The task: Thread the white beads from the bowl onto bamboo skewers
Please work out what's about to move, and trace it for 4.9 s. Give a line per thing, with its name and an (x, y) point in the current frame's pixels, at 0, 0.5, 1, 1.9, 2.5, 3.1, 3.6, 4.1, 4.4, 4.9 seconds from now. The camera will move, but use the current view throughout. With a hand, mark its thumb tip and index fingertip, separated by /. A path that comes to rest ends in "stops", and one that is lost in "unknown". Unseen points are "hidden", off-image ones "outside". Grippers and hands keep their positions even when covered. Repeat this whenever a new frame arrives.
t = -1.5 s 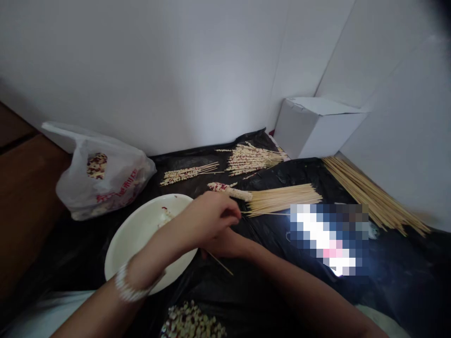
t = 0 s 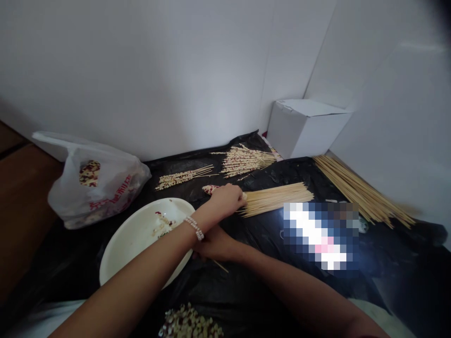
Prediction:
bamboo skewer threaded with white beads: hidden (211, 226) (209, 216) (195, 234) (173, 268) (172, 270) (172, 270) (176, 267) stops
left hand: (245, 201)/(237, 204) (195, 195)/(193, 204) (186, 238)/(188, 235) (187, 225)/(186, 228) (149, 216)/(151, 210) (147, 216)/(147, 211) (148, 217)/(147, 211) (140, 216)/(143, 209) (140, 217)/(146, 213) (143, 219)/(144, 215)

